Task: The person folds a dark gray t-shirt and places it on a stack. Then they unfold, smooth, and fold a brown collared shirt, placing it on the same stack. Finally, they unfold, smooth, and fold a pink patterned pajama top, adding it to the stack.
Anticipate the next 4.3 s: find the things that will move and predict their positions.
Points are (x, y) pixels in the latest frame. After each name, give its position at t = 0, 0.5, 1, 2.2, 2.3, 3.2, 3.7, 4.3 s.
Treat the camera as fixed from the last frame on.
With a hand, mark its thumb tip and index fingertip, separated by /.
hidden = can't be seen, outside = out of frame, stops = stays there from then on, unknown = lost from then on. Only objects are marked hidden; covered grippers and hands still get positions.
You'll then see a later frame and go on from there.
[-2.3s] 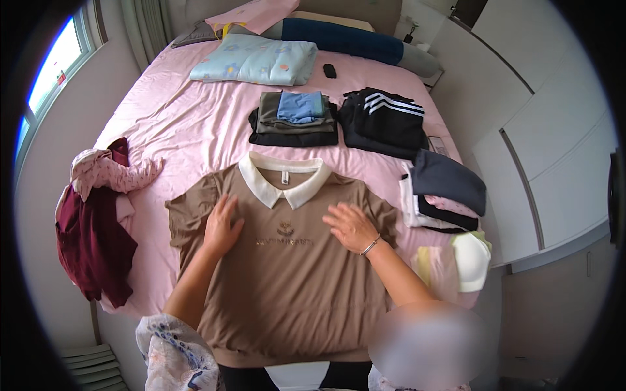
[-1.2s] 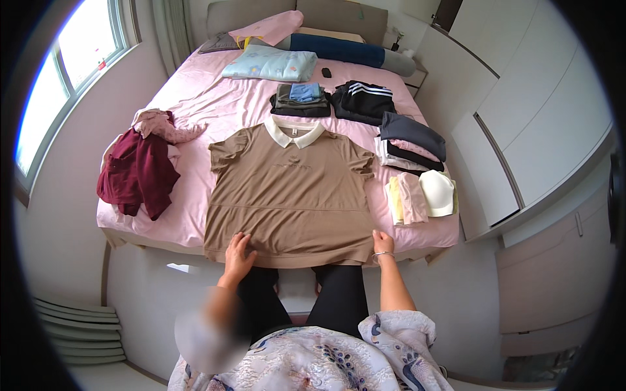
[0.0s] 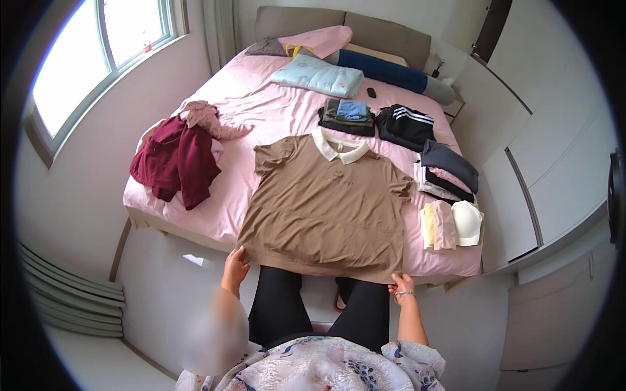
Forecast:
left hand: (240, 248)/(240, 249) (240, 253)/(237, 256) (235, 254)/(235, 257) (244, 246)/(246, 249) (243, 247)/(245, 250) (239, 253)/(241, 258) (232, 250)/(232, 251) (249, 198)/(251, 201)
right hand: (394, 272)/(395, 273) (399, 283)/(400, 285) (396, 281)/(395, 283) (405, 274)/(404, 276) (406, 274)/(404, 275) (400, 281)/(399, 282) (403, 276)/(402, 277) (413, 231)/(407, 240)

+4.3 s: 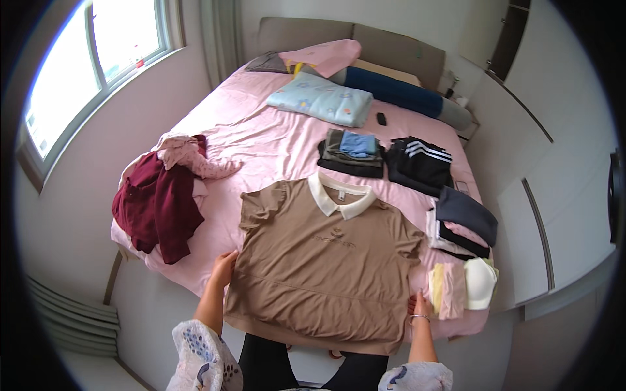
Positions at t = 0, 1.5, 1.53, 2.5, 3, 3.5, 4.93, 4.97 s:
left hand: (236, 251)/(239, 253) (323, 207)/(319, 203) (326, 211)/(321, 205) (326, 230)/(327, 214) (255, 286)/(259, 283) (265, 322)/(258, 314) (304, 335)/(302, 331) (305, 334)/(302, 331)
right hand: (420, 289)/(412, 297) (352, 222)/(358, 214) (350, 224)/(357, 218) (355, 235)/(360, 220) (392, 305)/(388, 307) (390, 328)/(391, 328) (387, 333)/(386, 334) (387, 333)/(386, 334)

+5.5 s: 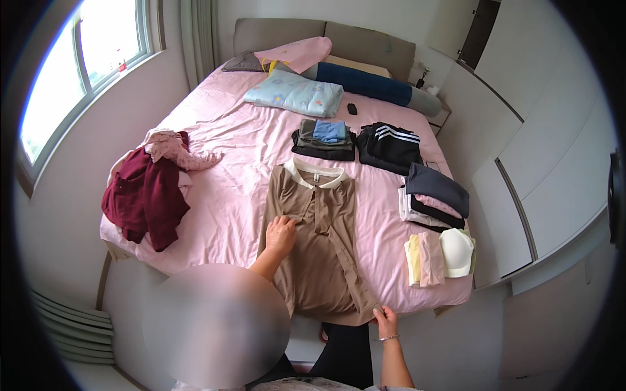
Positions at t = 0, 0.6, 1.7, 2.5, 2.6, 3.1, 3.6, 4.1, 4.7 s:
brown collared shirt: (313, 241) (311, 241) (310, 239) (304, 241) (306, 239) (305, 261) (307, 259) stops
left hand: (295, 231)/(295, 223) (303, 231)/(305, 220) (261, 246)/(259, 240) (259, 288)/(256, 285) (262, 288)/(260, 287) (267, 308)/(269, 304) (263, 313)/(259, 310) (301, 252)/(299, 250) (297, 249)/(293, 249)
right hand: (375, 309)/(373, 308) (368, 316)/(368, 315) (352, 322)/(357, 319) (339, 306)/(341, 306) (329, 305)/(334, 305) (345, 308)/(353, 316) (350, 307)/(353, 309) (362, 257)/(358, 262) (362, 261)/(357, 264)

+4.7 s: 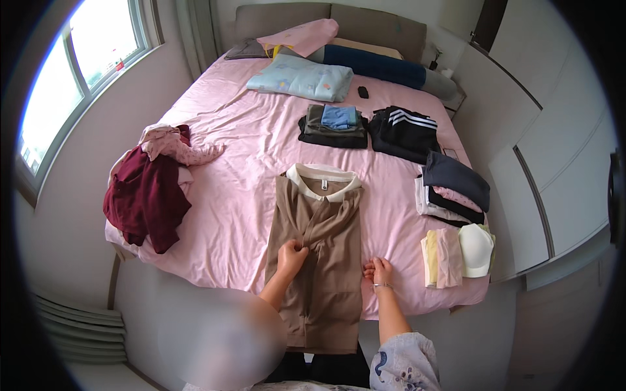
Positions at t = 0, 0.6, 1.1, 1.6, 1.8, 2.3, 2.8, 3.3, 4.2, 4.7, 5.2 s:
brown collared shirt: (317, 254) (319, 252) (321, 250) (318, 250) (319, 246) (319, 247) (318, 246) (317, 250) (314, 261) stops
left hand: (305, 247)/(301, 247) (307, 233)/(302, 225) (322, 210)/(318, 205) (301, 210)/(294, 198) (305, 211)/(303, 196) (297, 178)/(296, 173) (299, 175)/(298, 170) (275, 162)/(285, 169) (264, 304)/(278, 302) (274, 328)/(273, 319) (273, 326)/(271, 315)
right hand: (376, 258)/(371, 261) (358, 198)/(354, 193) (363, 201)/(361, 197) (355, 192)/(354, 182) (351, 192)/(351, 184) (350, 182)/(350, 178) (353, 175)/(354, 180) (374, 173)/(365, 179) (365, 303)/(355, 307) (349, 328)/(351, 331) (351, 330)/(362, 313)

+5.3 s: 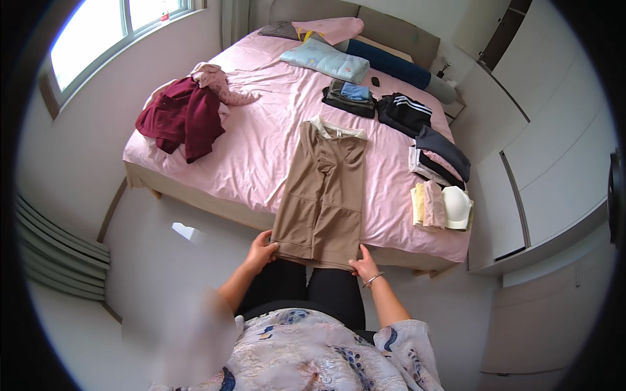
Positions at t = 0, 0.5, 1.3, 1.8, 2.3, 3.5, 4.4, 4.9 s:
brown collared shirt: (324, 192) (322, 192) (322, 191) (322, 187) (326, 173) stops
left hand: (278, 244)/(275, 232) (276, 246)/(272, 236) (267, 245)/(270, 225) (273, 242)/(281, 235) (293, 176)/(294, 177) (291, 188)/(283, 181) (283, 197)/(276, 186) (279, 208)/(276, 194)
right hand: (349, 261)/(360, 245) (347, 262)/(356, 253) (358, 267)/(356, 249) (358, 258)/(350, 251) (363, 193)/(361, 198) (353, 207)/(363, 202) (355, 214)/(367, 205) (352, 224)/(364, 211)

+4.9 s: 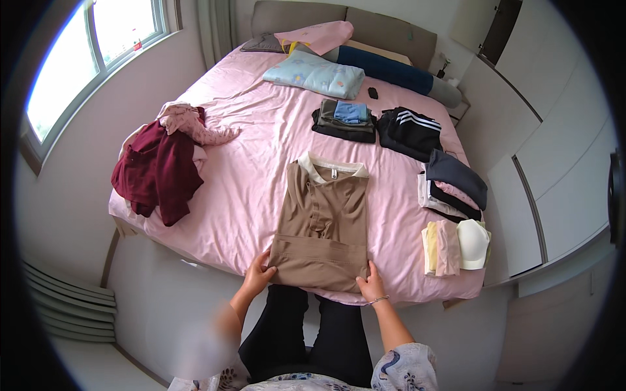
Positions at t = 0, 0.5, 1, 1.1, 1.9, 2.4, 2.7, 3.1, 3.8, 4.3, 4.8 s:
brown collared shirt: (323, 227) (323, 227) (324, 225) (325, 226) (325, 215) (326, 212) (325, 218) (325, 231) (325, 229) (326, 208) (329, 199)
left hand: (275, 268)/(270, 251) (276, 265)/(268, 249) (285, 249)/(287, 251) (288, 250)/(290, 250) (283, 220)/(286, 220) (283, 262)/(296, 246) (281, 263)/(288, 255) (273, 280)/(283, 267) (274, 252)/(290, 244) (288, 198)/(291, 199) (287, 205)/(294, 194)
right hand: (358, 278)/(372, 260) (361, 275)/(373, 263) (355, 258)/(356, 253) (354, 258)/(354, 254) (367, 225)/(362, 224) (357, 271)/(350, 257) (369, 268)/(362, 256) (369, 290)/(365, 275) (366, 256)/(352, 250) (369, 215)/(365, 215) (370, 220)/(363, 206)

